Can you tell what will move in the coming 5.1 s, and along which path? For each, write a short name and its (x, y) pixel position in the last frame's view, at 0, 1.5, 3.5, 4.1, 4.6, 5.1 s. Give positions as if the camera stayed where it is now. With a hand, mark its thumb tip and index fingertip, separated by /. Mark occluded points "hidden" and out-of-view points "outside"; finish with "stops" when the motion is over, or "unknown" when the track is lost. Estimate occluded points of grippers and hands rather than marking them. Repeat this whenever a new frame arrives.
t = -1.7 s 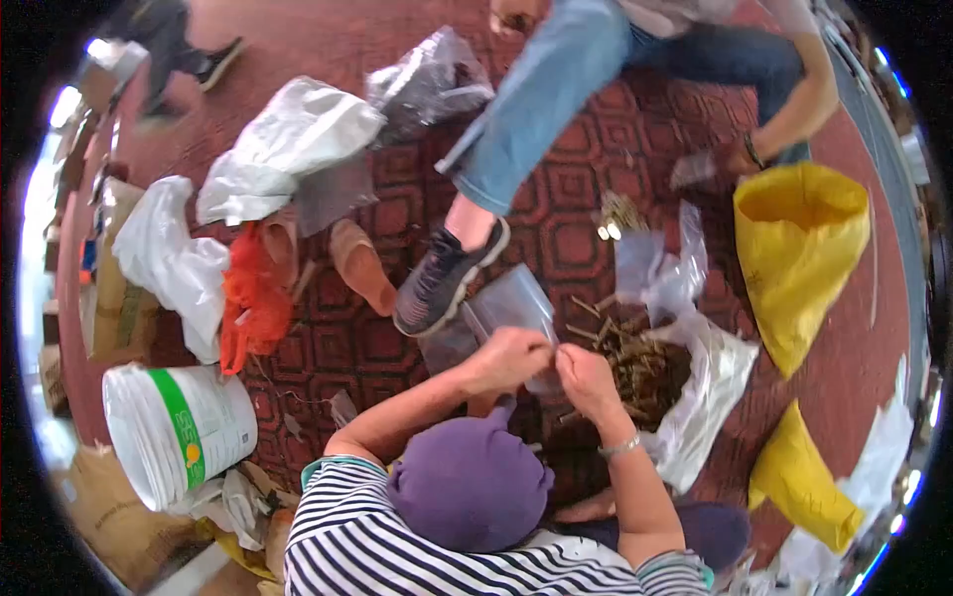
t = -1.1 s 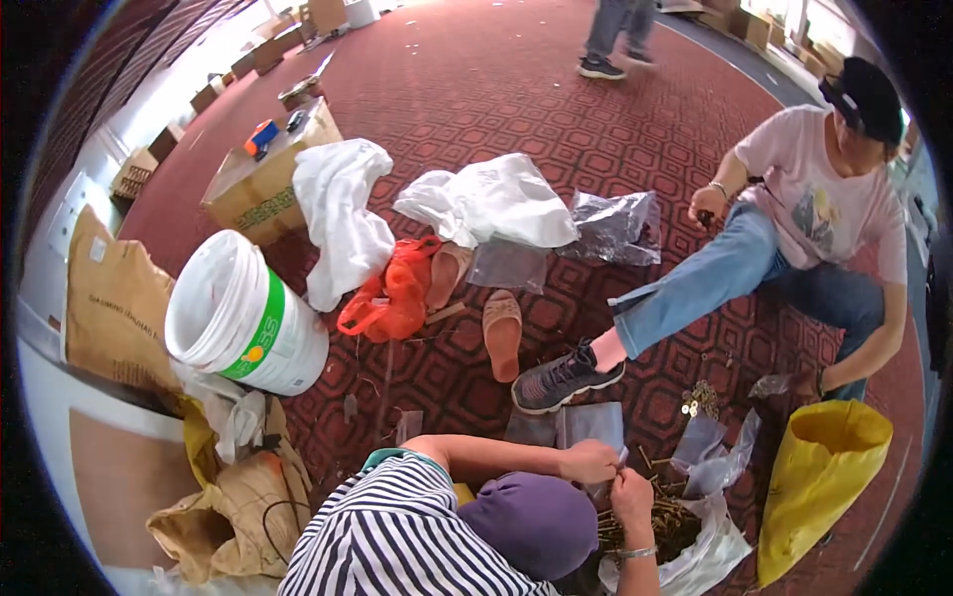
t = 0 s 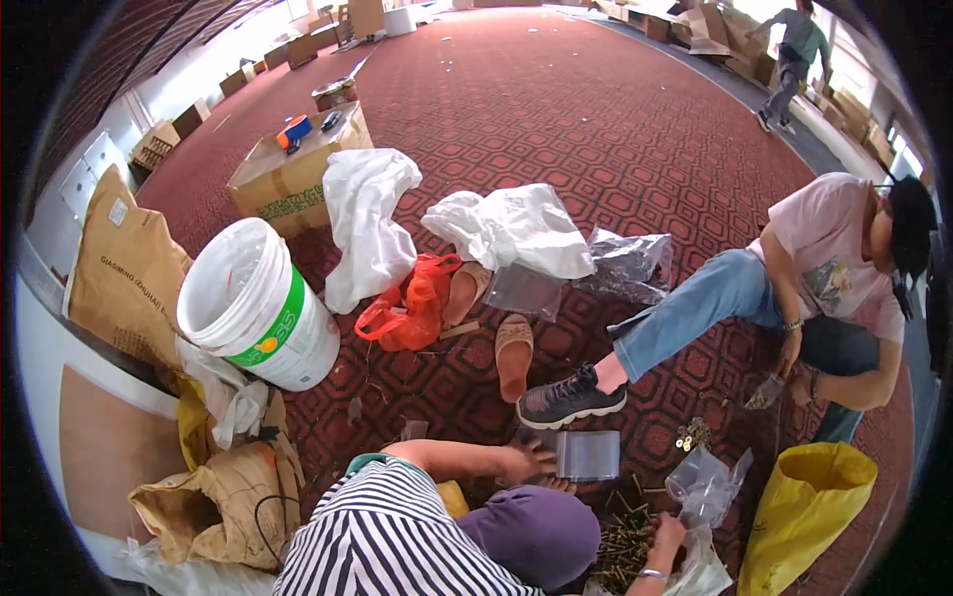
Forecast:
small clear zip bag: hidden (655, 452) (642, 501) (643, 480) (650, 467) (709, 462)
left hand: (534, 471)/(551, 460) (627, 434)/(631, 439) (632, 495)/(650, 487) (626, 490)/(618, 489) (618, 450)/(614, 452) (584, 439)/(592, 431)
right hand: (655, 520)/(650, 524) (669, 468)/(662, 453) (646, 492)/(640, 488) (635, 491)/(624, 501) (626, 479)/(619, 484) (695, 478)/(681, 487)

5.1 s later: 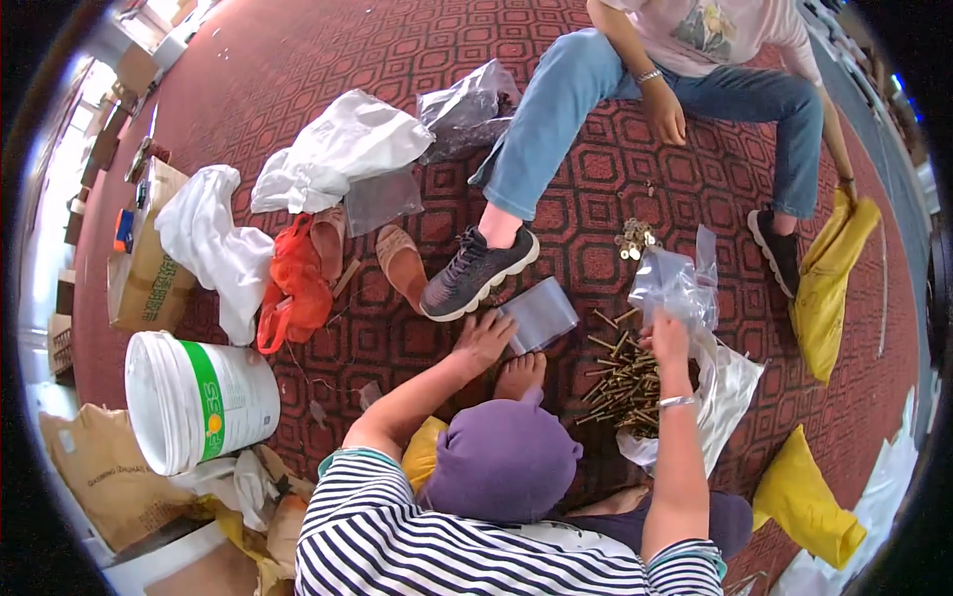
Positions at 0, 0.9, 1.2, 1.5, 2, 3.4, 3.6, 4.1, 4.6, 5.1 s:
clear plastic bag of dark hardware: (468, 110) (468, 110) (468, 110) (468, 110) (468, 110) (468, 110) (468, 110) (468, 110) (438, 276) (281, 453)
small clear zip bag: hidden (547, 327) (548, 328) (547, 330) (550, 328) (537, 336) (544, 340) (672, 281) (660, 299) (644, 331)
left hand: (508, 335)/(512, 322) (546, 338)/(548, 342) (547, 340)/(547, 348) (545, 334)/(542, 349) (551, 332)/(552, 345) (549, 356)/(543, 355) (553, 357)/(547, 359) (500, 308)/(472, 252) (449, 283)/(426, 251) (267, 441)/(274, 441)
right hand: (659, 314)/(649, 331) (558, 343)/(551, 333) (559, 344)/(554, 336) (557, 345)/(554, 337) (562, 342)/(559, 334) (556, 359)/(561, 364) (572, 349)/(579, 356) (653, 313)/(653, 322) (659, 340)/(650, 346) (657, 366)/(650, 378)

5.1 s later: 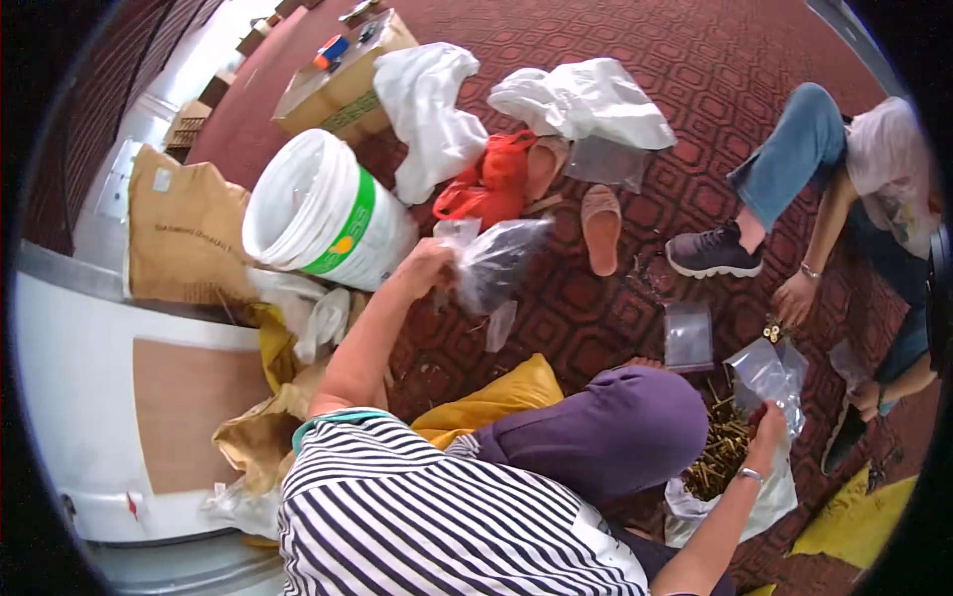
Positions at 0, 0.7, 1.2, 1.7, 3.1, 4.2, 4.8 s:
clear plastic bag of dark hardware: (494, 262) (430, 405) hidden hidden hidden hidden hidden
small clear zip bag: (768, 380) (783, 396) (771, 370) (767, 360) (767, 360) (767, 360) hidden
small clear zip bag: hidden hidden (699, 325) (699, 325) (714, 348) (704, 337) (770, 361)
left hand: (458, 254)/(464, 259) (434, 345)/(431, 343) (673, 331)/(682, 310) (700, 306)/(701, 282) (732, 346)/(741, 338) (717, 334)/(712, 331) (708, 317)/(723, 310)
right hand: (767, 408)/(758, 415) (776, 413)/(768, 414) (789, 387)/(786, 387) (755, 354)/(748, 357) (739, 337)/(735, 335) (731, 345)/(724, 354) (788, 359)/(779, 356)

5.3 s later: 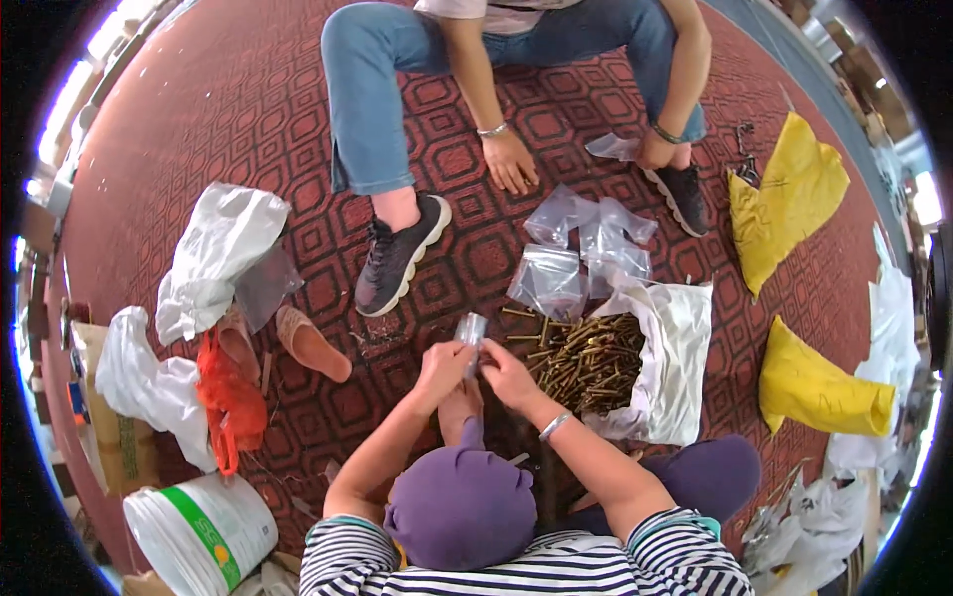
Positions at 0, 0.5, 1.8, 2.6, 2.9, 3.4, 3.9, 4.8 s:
small clear zip bag: (471, 337) (459, 354) (482, 359) (496, 392) (490, 400) (445, 288) (462, 263) (462, 263)
left hand: (469, 354)/(467, 358) (487, 365)/(492, 371) (489, 380)/(487, 384) (506, 406)/(500, 399) (497, 419)/(491, 413) (482, 329)/(487, 307) (506, 315)/(510, 295) (554, 347)/(567, 333)
right hand: (486, 368)/(483, 342) (495, 372)/(488, 350) (499, 383)/(509, 386) (522, 380)/(534, 384) (528, 385)/(539, 393) (593, 328)/(596, 335) (549, 298)/(544, 279) (713, 319)/(711, 301)

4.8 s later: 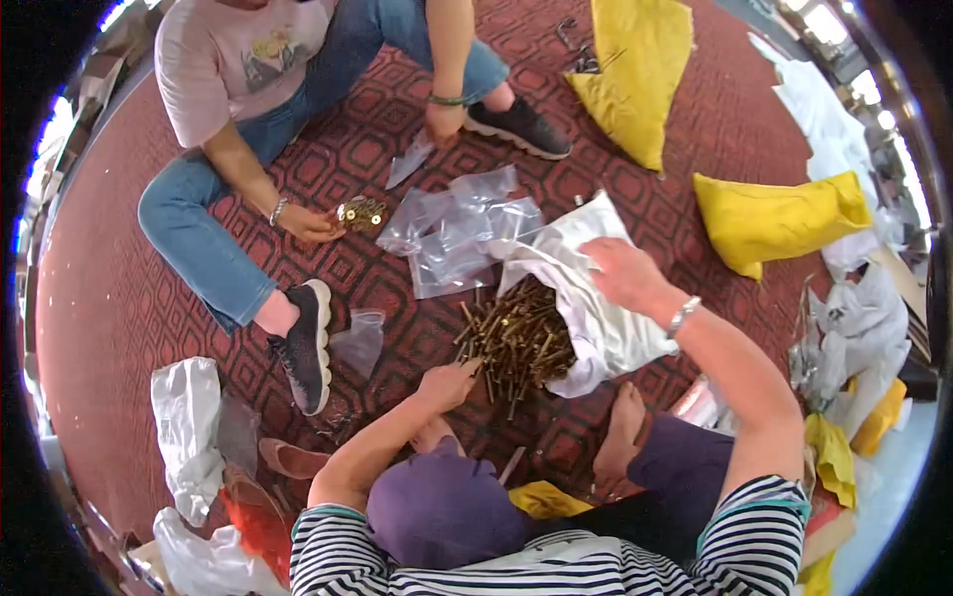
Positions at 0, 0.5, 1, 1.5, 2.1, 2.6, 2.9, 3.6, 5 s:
pink-tinted pack of zip bags: (697, 402) (697, 402) (716, 398) (718, 394) (710, 397) (695, 412) (691, 413) (697, 420) hidden
left hand: (470, 383)/(476, 363) (476, 425)/(473, 408) (662, 403)/(659, 383) (643, 381)/(640, 366) (637, 384)/(633, 368) (644, 397)/(641, 381) (644, 397)/(642, 380) (638, 403)/(639, 387) (625, 468)/(634, 469)
right hand: (596, 277)/(584, 260) (759, 402)/(755, 396) (760, 406)/(760, 398) (765, 391)/(765, 383) (754, 392)/(750, 390) (736, 415)/(733, 411) (727, 417)/(723, 414) (737, 427)/(734, 429) (682, 527)/(686, 533)

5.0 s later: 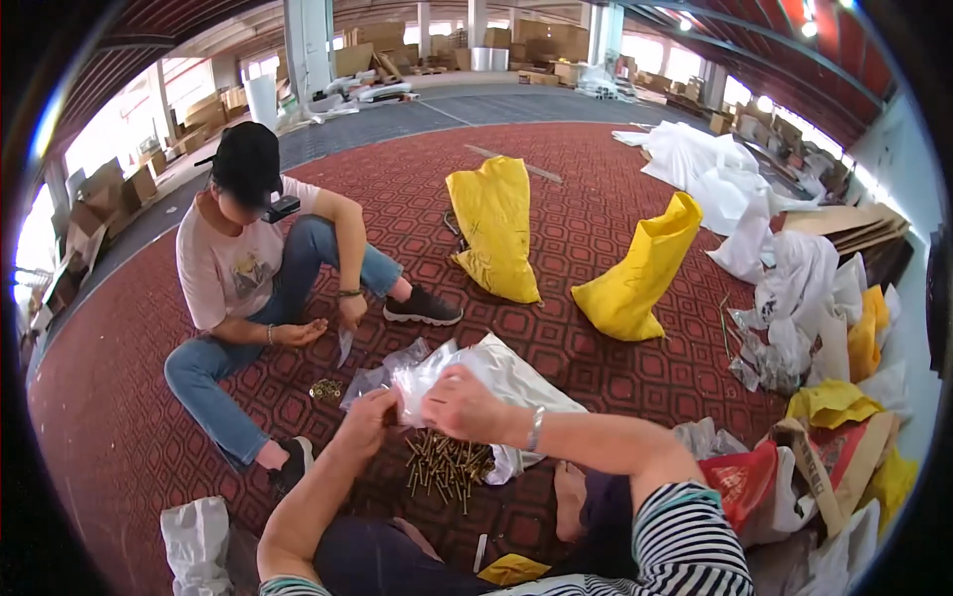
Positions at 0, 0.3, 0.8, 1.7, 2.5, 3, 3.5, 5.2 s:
thin stack of clear zip bags: (424, 384) (393, 471) (376, 547) (348, 545) stops
small clear zip bag: hidden hidden hidden (330, 508) (329, 508) (339, 502) (358, 495) (336, 446)
left hand: (410, 400)/(429, 412) (368, 487)/(374, 484) (354, 506)/(352, 505) (338, 508)/(345, 513) (341, 510)/(349, 516) (351, 507)/(356, 514) (352, 507)/(355, 513) (337, 512)/(329, 500)
right hand: (434, 411)/(436, 412) (369, 491)/(370, 490) (371, 537)/(380, 544) (358, 514)/(347, 504) (352, 504)/(348, 509) (358, 507)/(365, 507) (379, 482)/(387, 485) (338, 505)/(337, 510)

